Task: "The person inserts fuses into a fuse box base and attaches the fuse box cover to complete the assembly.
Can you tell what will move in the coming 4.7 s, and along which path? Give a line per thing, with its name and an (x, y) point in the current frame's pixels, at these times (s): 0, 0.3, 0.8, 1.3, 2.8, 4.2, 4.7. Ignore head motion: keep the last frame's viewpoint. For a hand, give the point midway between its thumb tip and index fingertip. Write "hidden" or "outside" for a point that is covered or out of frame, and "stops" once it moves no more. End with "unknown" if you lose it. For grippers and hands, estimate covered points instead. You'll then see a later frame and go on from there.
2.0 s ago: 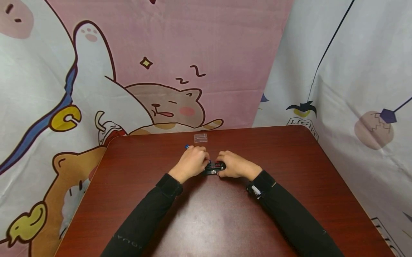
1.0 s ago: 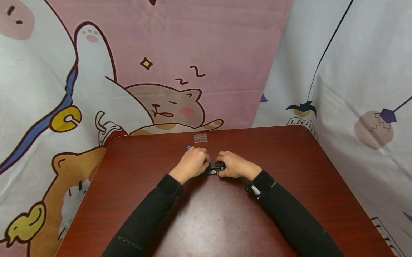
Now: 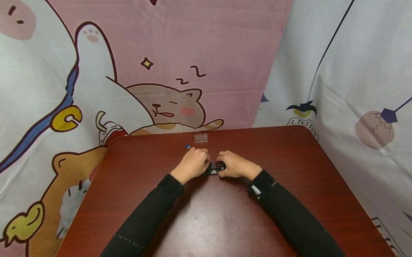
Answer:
small blue blade fuse: (188, 147) (188, 147) (188, 147) (188, 147) (188, 147) (193, 150) (201, 155)
left hand: (208, 165) (208, 165) (200, 156) (187, 150) (184, 148) (190, 150) (199, 155)

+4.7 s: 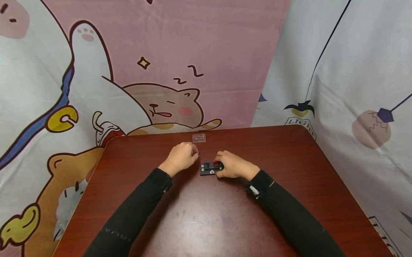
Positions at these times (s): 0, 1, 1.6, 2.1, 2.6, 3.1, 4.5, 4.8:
small blue blade fuse: (199, 155) (206, 162) hidden hidden hidden hidden hidden hidden
left hand: (197, 155) (205, 162) (206, 167) stops

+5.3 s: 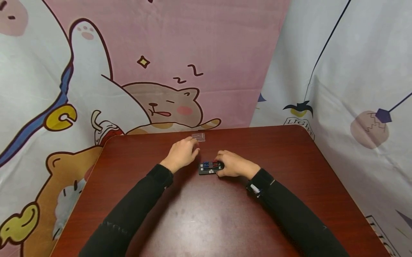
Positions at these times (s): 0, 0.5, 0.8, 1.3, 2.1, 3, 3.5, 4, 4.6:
clear plastic fuse box cover: (198, 137) (198, 137) (199, 137) (199, 137) (199, 137) (198, 142) (203, 150) (206, 154) (210, 157)
left hand: (197, 148) (192, 136) (192, 136) (194, 136) (193, 138) (193, 143) (198, 151) (202, 156) (206, 159)
right hand: (215, 169) (214, 169) (215, 169) (215, 169) (215, 169) (215, 170) (215, 169) (216, 168) (215, 159)

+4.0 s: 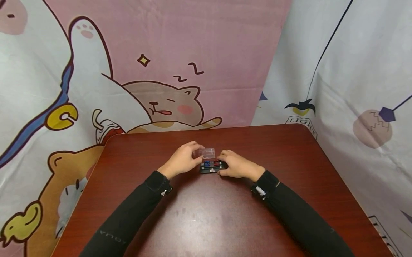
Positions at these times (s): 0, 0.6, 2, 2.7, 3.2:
clear plastic fuse box cover: (207, 153) (210, 156) (211, 163) stops
left hand: (203, 155) (207, 158) (208, 164) stops
right hand: (217, 167) (216, 158) (215, 164) stops

